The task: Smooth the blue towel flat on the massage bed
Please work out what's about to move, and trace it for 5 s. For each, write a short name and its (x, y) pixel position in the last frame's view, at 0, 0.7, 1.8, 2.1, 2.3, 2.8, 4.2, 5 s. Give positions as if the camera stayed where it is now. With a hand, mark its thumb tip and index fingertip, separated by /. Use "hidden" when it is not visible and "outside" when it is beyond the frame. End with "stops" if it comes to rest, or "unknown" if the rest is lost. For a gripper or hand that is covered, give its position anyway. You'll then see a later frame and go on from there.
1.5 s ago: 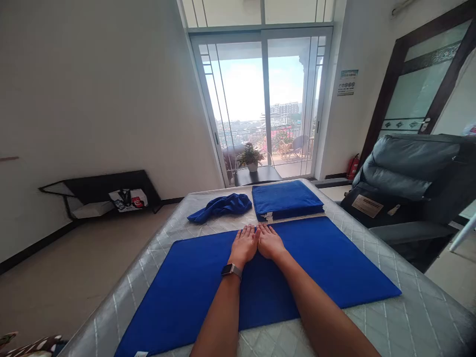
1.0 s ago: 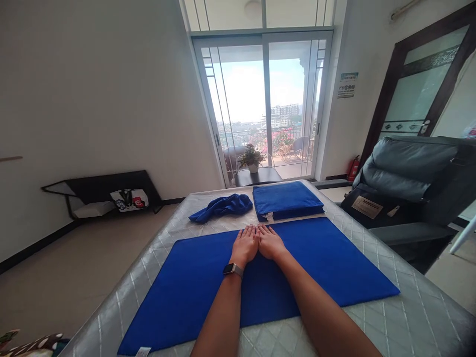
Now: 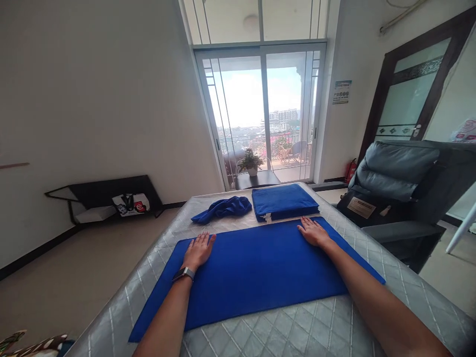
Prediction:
left hand: (213, 239)/(209, 233) (197, 240)/(190, 234) (218, 233)/(219, 229) (264, 238)/(262, 230) (261, 240)/(260, 230) (196, 246)/(192, 239) (209, 260)/(202, 249) (182, 270)/(176, 261)
right hand: (299, 226)/(301, 218) (311, 223)/(315, 215) (287, 227)/(286, 219) (258, 240)/(257, 229) (261, 239)/(259, 229) (317, 227)/(319, 218) (312, 242)/(312, 231) (332, 239)/(329, 231)

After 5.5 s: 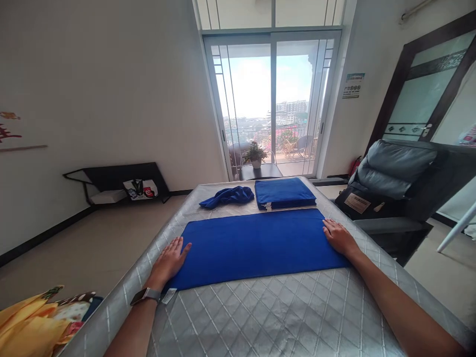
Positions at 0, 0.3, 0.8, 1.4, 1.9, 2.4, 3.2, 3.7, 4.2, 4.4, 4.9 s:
left hand: (189, 245)/(182, 238) (211, 241)/(208, 230) (261, 263)/(257, 244) (177, 278)/(175, 263) (177, 279)/(172, 262) (177, 266)/(172, 248) (257, 217)/(255, 214) (258, 221)/(253, 215) (208, 226)/(204, 221) (201, 226)/(194, 222) (197, 224)/(190, 222)
right hand: (324, 228)/(322, 220) (311, 227)/(308, 218) (262, 259)/(263, 244) (328, 252)/(328, 238) (332, 250)/(334, 236) (333, 247)/(334, 234) (256, 223)/(255, 214) (257, 222)/(258, 214) (295, 217)/(297, 210) (310, 216)/(314, 210) (310, 216)/(314, 210)

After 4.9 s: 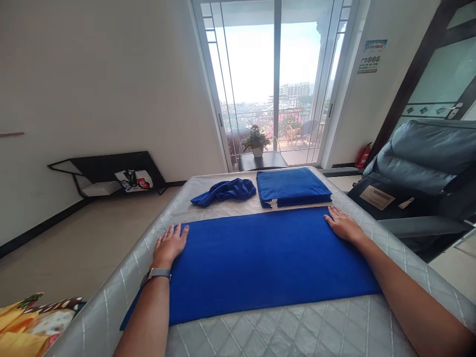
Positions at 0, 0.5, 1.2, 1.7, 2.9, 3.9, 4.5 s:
left hand: (187, 228)/(179, 225) (235, 222)/(231, 216) (216, 225)/(211, 217) (190, 226)/(182, 222) (246, 226)/(243, 216) (204, 217)/(196, 211) (265, 233)/(262, 221)
right hand: (325, 216)/(329, 207) (325, 216)/(328, 207) (325, 215)/(329, 207) (326, 216)/(329, 207) (273, 224)/(275, 213) (327, 214)/(330, 206) (259, 231)/(259, 219)

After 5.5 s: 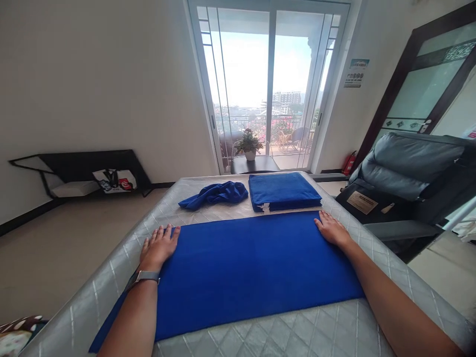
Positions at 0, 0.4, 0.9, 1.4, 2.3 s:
left hand: (176, 230)/(166, 226) (243, 228)/(239, 218) (261, 244)/(252, 230) (180, 264)/(171, 249) (263, 308)/(259, 274)
right hand: (316, 220)/(320, 212) (269, 231)/(270, 216) (260, 248)/(261, 232) (311, 241)/(314, 227) (264, 300)/(266, 267)

